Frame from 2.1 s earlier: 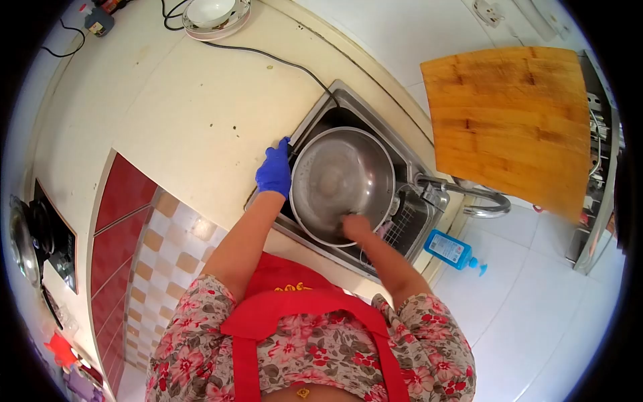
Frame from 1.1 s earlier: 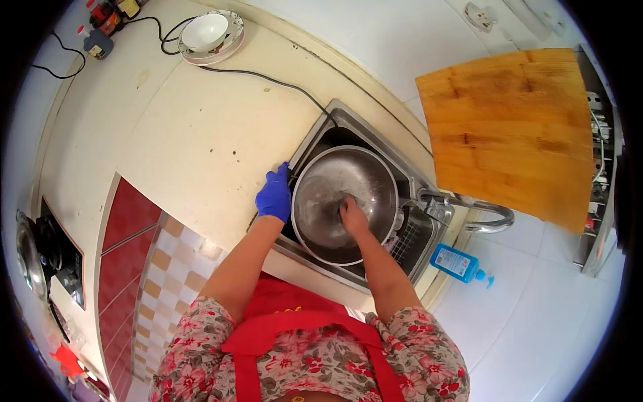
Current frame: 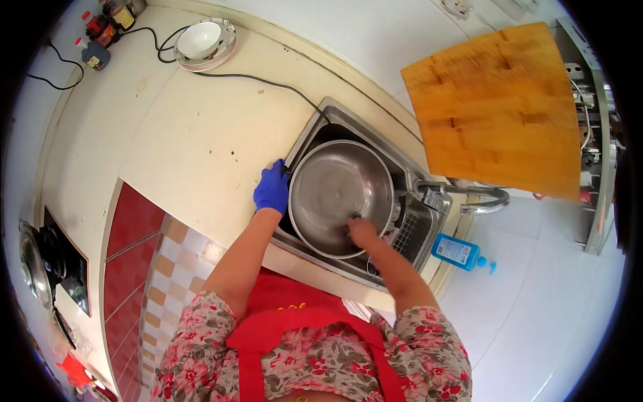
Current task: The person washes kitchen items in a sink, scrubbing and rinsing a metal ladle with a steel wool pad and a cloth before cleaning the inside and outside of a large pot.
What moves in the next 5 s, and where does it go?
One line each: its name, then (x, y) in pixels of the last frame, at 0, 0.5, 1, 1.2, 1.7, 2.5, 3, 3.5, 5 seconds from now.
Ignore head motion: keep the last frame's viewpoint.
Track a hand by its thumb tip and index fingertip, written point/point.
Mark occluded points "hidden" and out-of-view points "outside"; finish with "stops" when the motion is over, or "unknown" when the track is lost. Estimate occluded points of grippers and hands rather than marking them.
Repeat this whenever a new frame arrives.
large steel electric pot with black handles: (341, 199) (342, 193) (342, 193) (341, 192) (342, 194) (346, 196) (344, 197) (345, 197) (357, 205)
steel wool pad: (353, 224) (348, 205) (331, 214) (332, 189) (344, 214) (318, 225) (363, 156) (331, 186) (401, 229)
left hand: (286, 175)/(280, 163) (281, 178)/(279, 161) (282, 178)/(280, 161) (281, 178)/(280, 162) (282, 177)/(280, 161) (283, 178)/(282, 162) (283, 177)/(282, 163) (283, 179)/(282, 163) (369, 205)/(372, 195)
right hand: (351, 229)/(351, 225) (348, 205)/(351, 202) (333, 213)/(335, 209) (333, 187)/(335, 184) (347, 215)/(349, 212) (318, 229)/(322, 217) (360, 161)/(368, 149) (337, 195)/(334, 183) (435, 213)/(438, 213)

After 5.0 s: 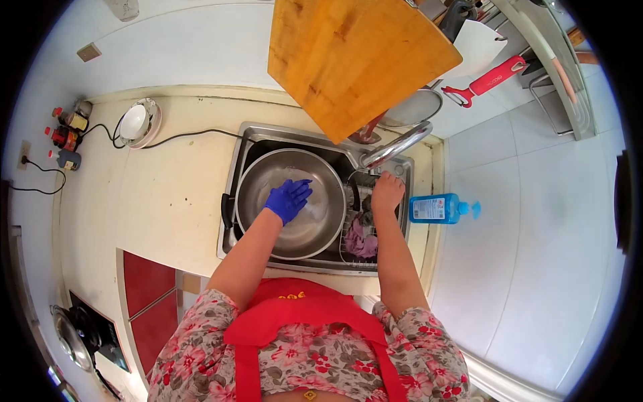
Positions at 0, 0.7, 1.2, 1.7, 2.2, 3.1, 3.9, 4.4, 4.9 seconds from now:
left hand: (303, 198)/(306, 188) (314, 171)/(322, 170) (241, 194)/(236, 184) (224, 205)/(219, 202) (214, 187)/(214, 186) (254, 108)/(263, 112) (212, 214)/(214, 210) (214, 202)/(216, 204) (222, 204)/(225, 200)
right hand: (382, 180)/(386, 178) (316, 171)/(307, 168) (353, 194)/(357, 187) (356, 189)/(362, 180) (367, 189)/(369, 182) (328, 225)/(326, 225) (368, 198)/(374, 188) (360, 199)/(364, 192) (299, 189)/(297, 189)

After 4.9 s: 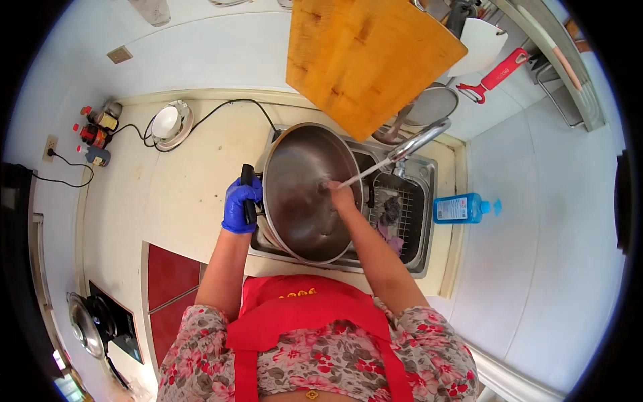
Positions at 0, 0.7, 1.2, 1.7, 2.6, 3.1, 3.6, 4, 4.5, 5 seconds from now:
left hand: (255, 192)/(257, 189) (271, 179)/(272, 177) (264, 187)/(264, 184) (261, 190)/(262, 187) (263, 200)/(265, 196) (255, 190)/(256, 184) (252, 195)/(251, 193) (251, 191)/(252, 187) (231, 187)/(230, 187) (240, 197)/(239, 201)
right hand: (327, 187)/(325, 187) (303, 239)/(296, 237) (313, 190)/(304, 190) (327, 191)/(320, 192) (319, 157)/(312, 156) (288, 250)/(281, 244) (323, 187)/(316, 185) (353, 172)/(351, 169) (382, 185)/(382, 179) (401, 186)/(408, 172)

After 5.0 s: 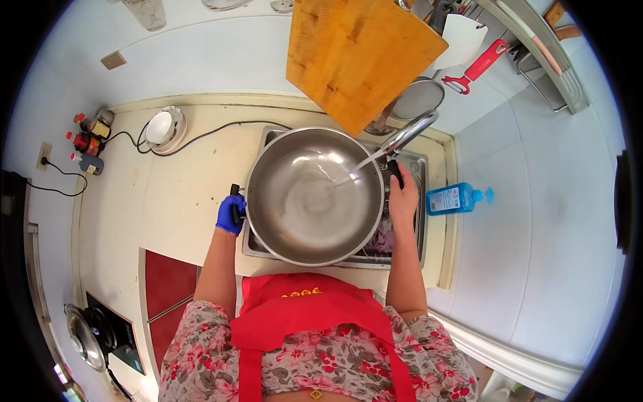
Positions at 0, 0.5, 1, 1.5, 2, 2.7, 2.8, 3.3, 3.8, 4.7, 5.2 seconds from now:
large steel electric pot with black handles: (314, 196) (309, 198) (327, 200) (345, 207) (317, 205) (239, 203) (223, 201) (190, 192) (185, 187) stops
left hand: (238, 197)/(237, 200) (237, 179)/(235, 185) (263, 170)/(264, 175) (276, 161)/(280, 164) (255, 133)/(263, 129) (140, 209)/(143, 206) (142, 220)/(143, 220) (134, 235)/(136, 239) (127, 251)/(129, 255) (344, 218)/(338, 217) (329, 235)/(326, 229)
right hand: (396, 177)/(400, 164) (382, 190)/(385, 181) (391, 184)/(392, 179) (398, 176)/(395, 177) (361, 192)/(363, 194) (307, 151)/(308, 150) (289, 144)/(290, 136) (238, 132)/(237, 122) (319, 174)/(306, 168) (367, 228)/(364, 223) (385, 212)/(397, 205)

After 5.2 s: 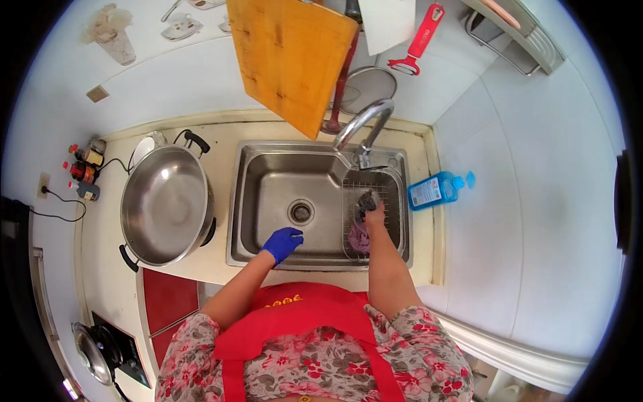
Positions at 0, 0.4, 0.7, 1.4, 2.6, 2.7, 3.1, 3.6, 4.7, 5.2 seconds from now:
steel wool pad: (366, 204) (362, 203) (317, 219) (421, 203) (386, 180) (366, 180) (330, 186) (397, 195) (346, 188) (292, 211)
left hand: (301, 239)/(299, 234) (291, 240)/(292, 235) (326, 221)/(328, 223) (424, 195)/(425, 195) (397, 188)/(406, 185) (377, 191)/(388, 188) (328, 188)/(337, 185) (390, 186)/(395, 185) (348, 192)/(357, 189) (287, 202)/(290, 204)
right hand: (368, 212)/(380, 203) (361, 213)/(368, 211) (324, 239)/(326, 234) (475, 189)/(460, 185) (393, 186)/(404, 167) (375, 196)/(388, 175) (328, 205)/(345, 182) (477, 183)/(458, 177) (347, 207)/(358, 187) (300, 209)/(289, 202)

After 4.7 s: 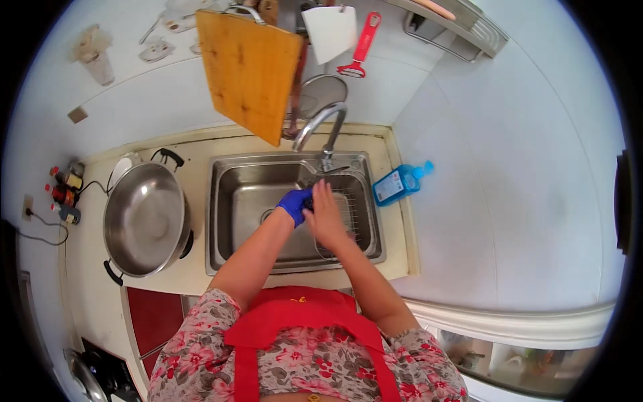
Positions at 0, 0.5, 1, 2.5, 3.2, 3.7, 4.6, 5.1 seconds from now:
steel wool pad: (310, 188) (261, 213) (264, 207) (178, 189) (177, 206) (181, 213) (198, 220) (192, 200)
left hand: (312, 191)/(321, 188) (257, 205)/(260, 208) (243, 208)/(240, 194) (176, 241)/(173, 237) (176, 234)/(173, 229) (177, 237)/(174, 233) (193, 235)/(187, 239) (192, 235)/(189, 236)
right hand: (312, 203)/(320, 184) (268, 209)/(258, 203) (266, 196)/(265, 194) (179, 195)/(177, 184) (181, 216)/(179, 204) (183, 217)/(181, 203) (201, 227)/(201, 215) (197, 211)/(195, 198)

